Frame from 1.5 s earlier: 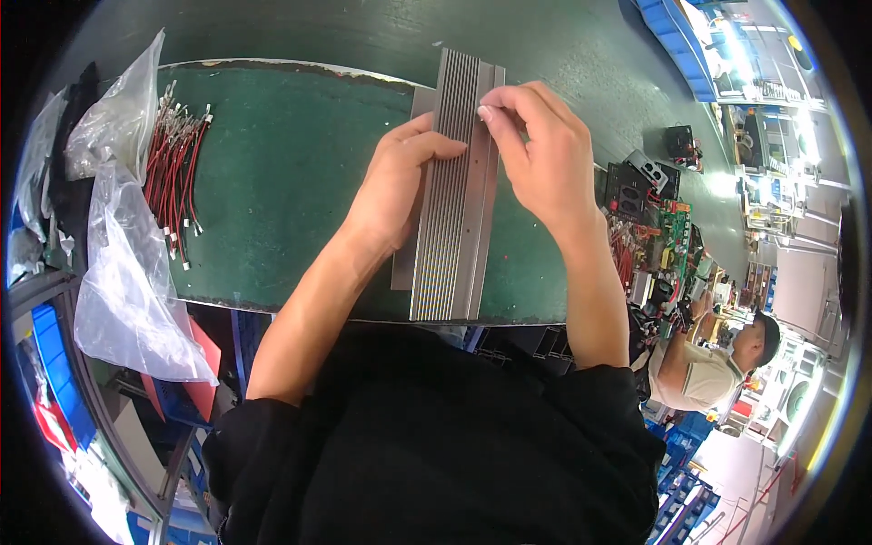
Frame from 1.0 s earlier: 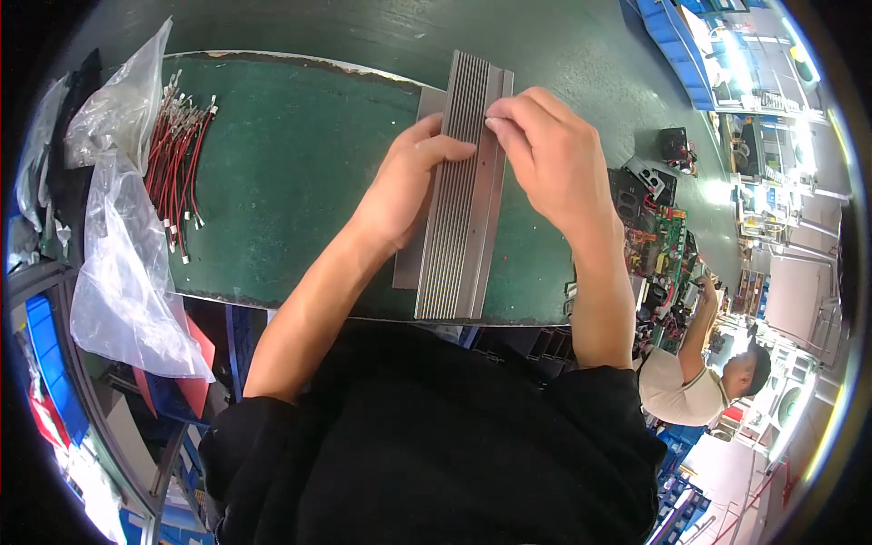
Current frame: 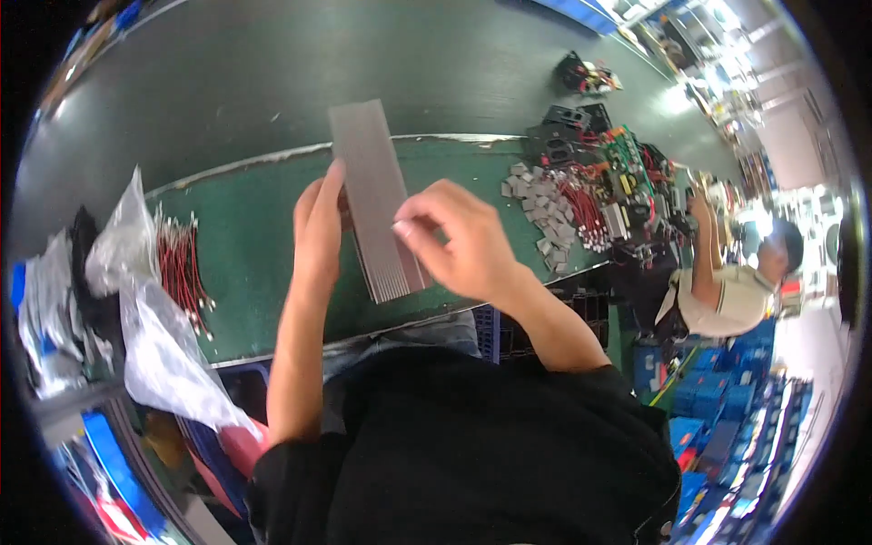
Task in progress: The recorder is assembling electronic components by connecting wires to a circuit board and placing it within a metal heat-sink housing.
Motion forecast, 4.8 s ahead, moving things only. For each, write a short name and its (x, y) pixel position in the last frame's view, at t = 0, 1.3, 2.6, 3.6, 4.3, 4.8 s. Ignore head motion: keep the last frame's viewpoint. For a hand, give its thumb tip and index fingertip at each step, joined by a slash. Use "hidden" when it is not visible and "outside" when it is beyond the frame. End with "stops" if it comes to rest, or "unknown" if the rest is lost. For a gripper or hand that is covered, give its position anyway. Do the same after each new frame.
ribbed aluminum heat-sink housing: (377, 202) (412, 204) (324, 231) (295, 161) stops
green circuit board with fan and black end panels: (589, 75) (589, 75) (545, 54) (510, 322) (491, 334) (487, 329)
left hand: (336, 171)/(355, 176) (305, 246)/(289, 243) (335, 254)/(293, 253) (379, 211)/(395, 207) (384, 242)/(397, 218) (382, 249)/(397, 223)
right hand: (405, 225)/(409, 217) (464, 244)/(460, 238) (564, 58)/(551, 60) (583, 377)/(551, 338) (540, 390)/(518, 353) (543, 386)/(520, 351)

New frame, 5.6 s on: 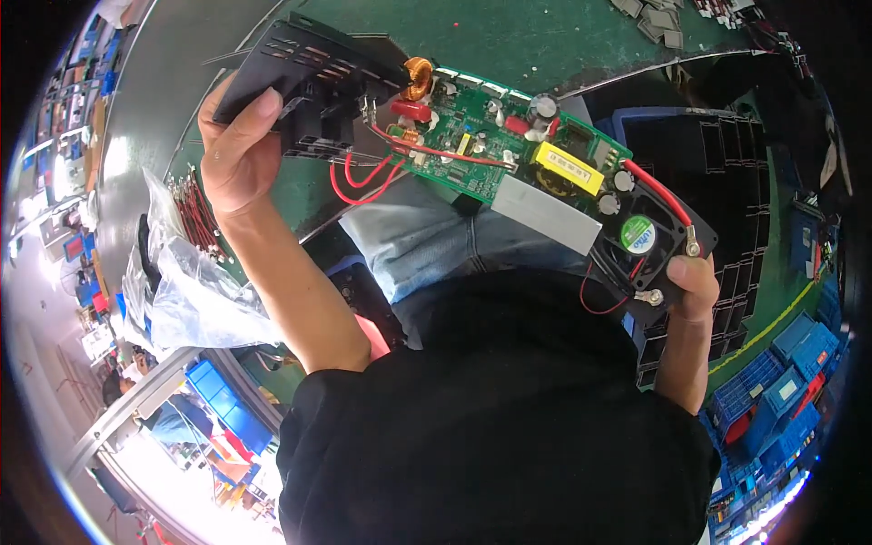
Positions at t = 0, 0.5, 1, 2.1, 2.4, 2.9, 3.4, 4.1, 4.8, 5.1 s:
ribbed aluminum heat-sink housing: (279, 102) (279, 102) (279, 102) (279, 102) (279, 102) (279, 102) (279, 102) (279, 102) (306, 92) (323, 97)
green circuit board with fan and black end panels: (504, 150) (488, 172) (517, 151) (496, 162) (501, 152) (489, 137) (486, 131) (486, 127) (467, 112) (432, 90)
left hand: (258, 108)/(279, 56) (257, 163)/(259, 119) (259, 152)/(277, 105) (249, 155)/(247, 174) (251, 161)/(252, 161) (261, 118)/(266, 70) (251, 61)/(204, 85) (354, 117)/(328, 106) (221, 108)/(213, 130) (233, 115)/(232, 135)
right hand: (676, 265)/(640, 196) (640, 270)/(615, 193) (675, 271)/(635, 190) (669, 268)/(642, 219) (675, 259)/(647, 216) (668, 223)/(626, 171) (656, 222)/(624, 173) (655, 228)/(624, 178) (647, 210)/(620, 169) (613, 150)/(590, 133)

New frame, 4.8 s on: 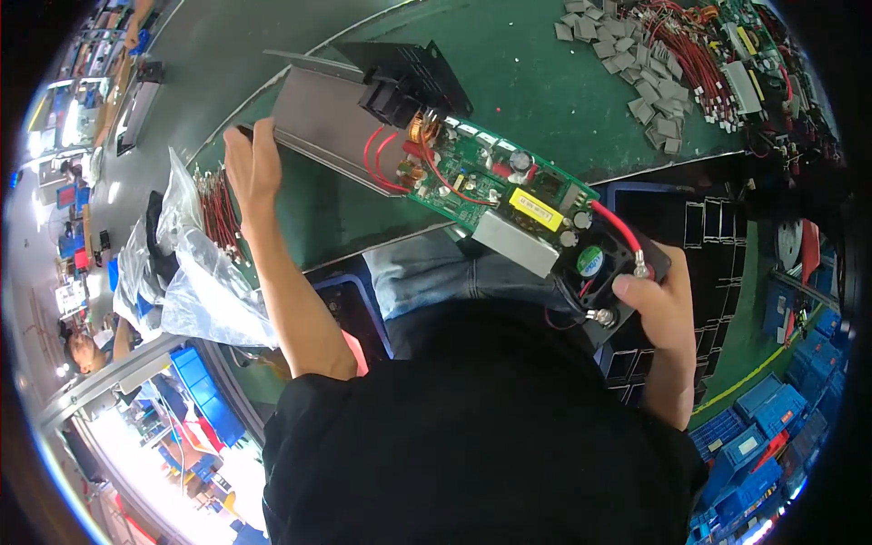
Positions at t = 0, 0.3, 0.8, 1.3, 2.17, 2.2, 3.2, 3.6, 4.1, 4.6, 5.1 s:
ribbed aluminum heat-sink housing: (347, 123) (365, 134) (348, 132) (346, 129) (345, 126) (345, 126) (357, 122) (359, 123) (363, 112) (351, 116) (338, 118)
green circuit board with fan and black end panels: (493, 188) (466, 159) (446, 110) (445, 113) (431, 101) (431, 101) (431, 101) (423, 109) (434, 108) (410, 107) (371, 111)
left hand: (266, 117)/(250, 133) (280, 129)/(272, 146) (268, 160)/(264, 185) (259, 152)/(261, 180) (293, 126)/(250, 117) (291, 129)/(247, 117) (309, 171)/(291, 75) (323, 161)/(296, 74) (331, 155)/(296, 72) (303, 168)/(270, 88) (298, 177)/(256, 88)
right hand: (616, 286)/(603, 248) (600, 234)/(585, 215) (577, 103)/(589, 128) (585, 114)/(593, 105) (571, 125)/(584, 34) (577, 116)/(600, 31) (581, 99)/outside (498, 138)/(492, 78) (497, 142)/(493, 75) (548, 90)/(564, 83) (487, 93)/(511, 81)

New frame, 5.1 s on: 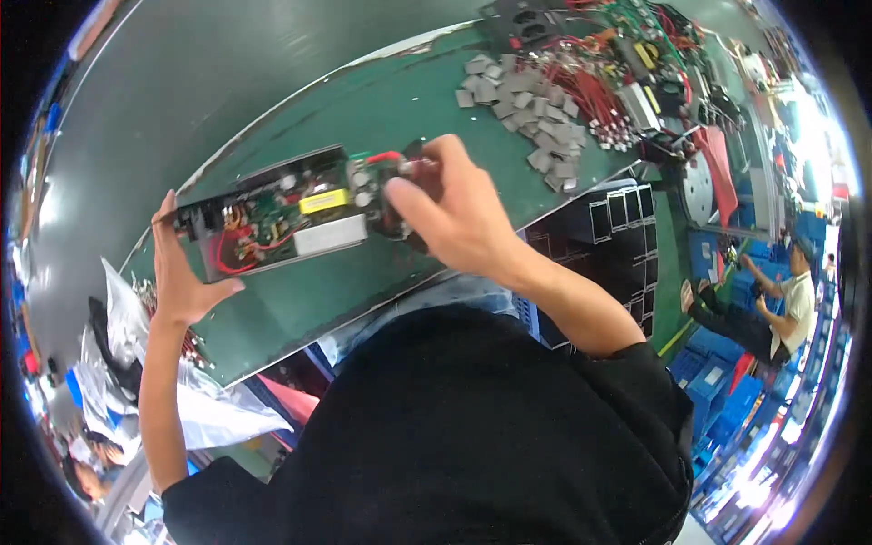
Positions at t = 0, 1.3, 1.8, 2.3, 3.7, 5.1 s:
ribbed aluminum heat-sink housing: (262, 215) (275, 210) (275, 210) (275, 210) (273, 228) (276, 232)
small gray insulating sleeve: hidden (381, 294) (315, 317) (275, 285) hidden hidden
left hand: (236, 276)/(176, 193) (362, 319)/(349, 297) (312, 328)/(301, 313) (284, 294)/(262, 289) (247, 279)/(206, 285) (239, 286)/(203, 290)
right hand: (400, 186)/(418, 162) (395, 277)/(381, 245) (311, 305)/(317, 303) (294, 289)/(268, 285) (264, 203)/(255, 202) (271, 185)/(252, 163)

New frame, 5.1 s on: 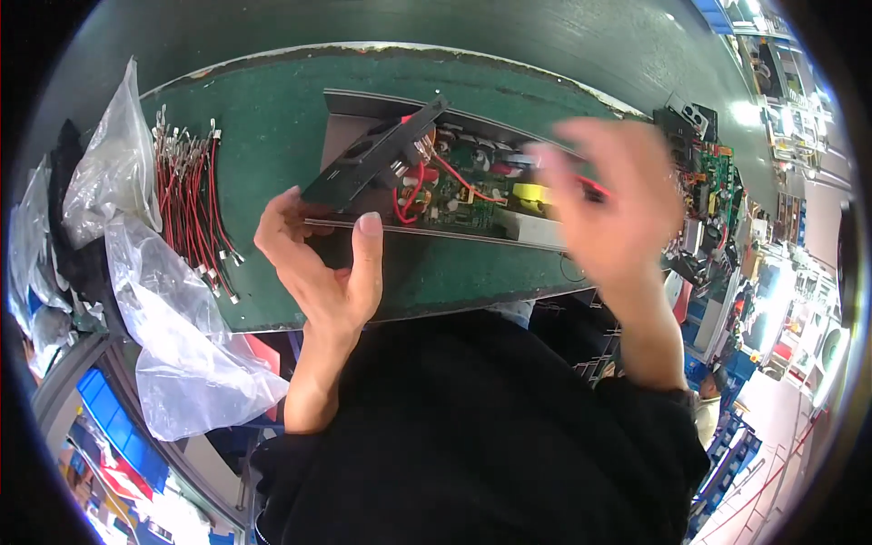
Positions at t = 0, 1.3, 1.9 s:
ribbed aluminum heat-sink housing: (422, 174) (454, 212) (457, 211)
green circuit board with fan and black end panels: (484, 193) (492, 221) (495, 220)
left hand: (371, 215)/(292, 188) (402, 282)/(410, 142) (403, 277)/(415, 143)
right hand: (543, 153)/(566, 128) (498, 169)/(491, 147) (500, 166)/(490, 141)

